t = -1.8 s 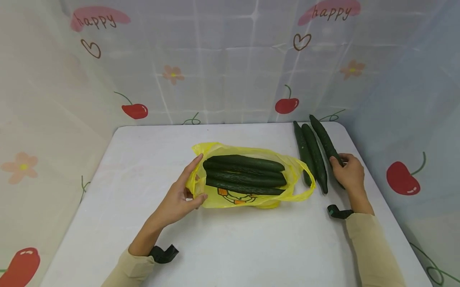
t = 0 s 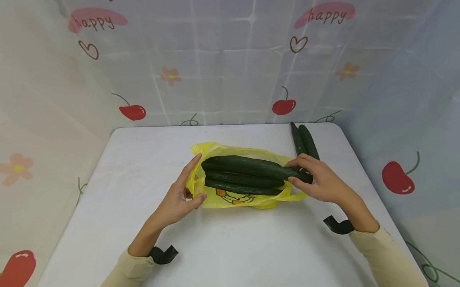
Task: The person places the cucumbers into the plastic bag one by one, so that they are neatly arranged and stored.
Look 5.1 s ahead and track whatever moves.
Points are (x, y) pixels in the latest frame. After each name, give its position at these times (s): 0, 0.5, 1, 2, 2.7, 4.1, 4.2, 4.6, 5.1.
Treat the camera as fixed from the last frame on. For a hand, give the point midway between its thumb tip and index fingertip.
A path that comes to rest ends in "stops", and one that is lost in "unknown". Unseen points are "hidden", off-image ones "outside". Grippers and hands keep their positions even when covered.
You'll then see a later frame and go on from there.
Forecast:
long dark green cucumber: (260, 167) (238, 170) (234, 171) (241, 170) stops
thick dark green cucumber: (313, 151) (313, 151) (313, 151) (313, 151) (313, 157) (318, 153) (318, 152) (305, 148) (271, 163)
right hand: (291, 175) (263, 174) (253, 174) (264, 164) (318, 154) (326, 154) (326, 153) (319, 157) (292, 167)

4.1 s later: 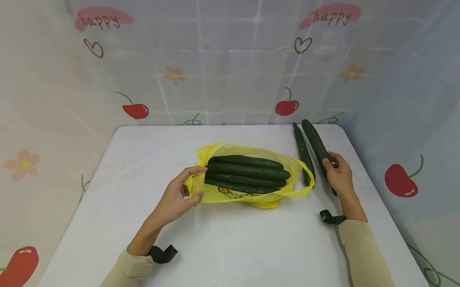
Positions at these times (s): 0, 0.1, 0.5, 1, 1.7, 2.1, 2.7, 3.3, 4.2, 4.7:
thick dark green cucumber: (321, 154) (321, 153) (308, 149) (274, 163) (242, 173) (242, 178) (242, 181) stops
slender tapered dark green cucumber: (303, 154) (303, 154) (303, 154) (303, 154) (303, 154) (303, 154) (303, 154) (303, 153) (311, 138) (304, 140)
right hand: (329, 155) (329, 155) (322, 158) (294, 168) (254, 173) (247, 177) (254, 174) (310, 155) (320, 146) (320, 150)

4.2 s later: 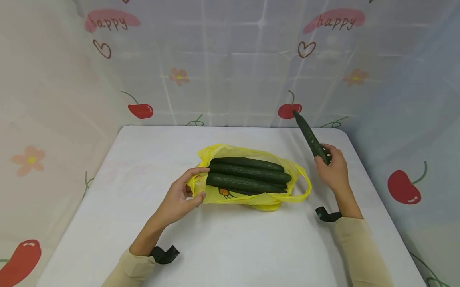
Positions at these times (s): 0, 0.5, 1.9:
slender tapered dark green cucumber: (313, 141) (305, 143) (243, 168)
right hand: (322, 150) (321, 153) (260, 171)

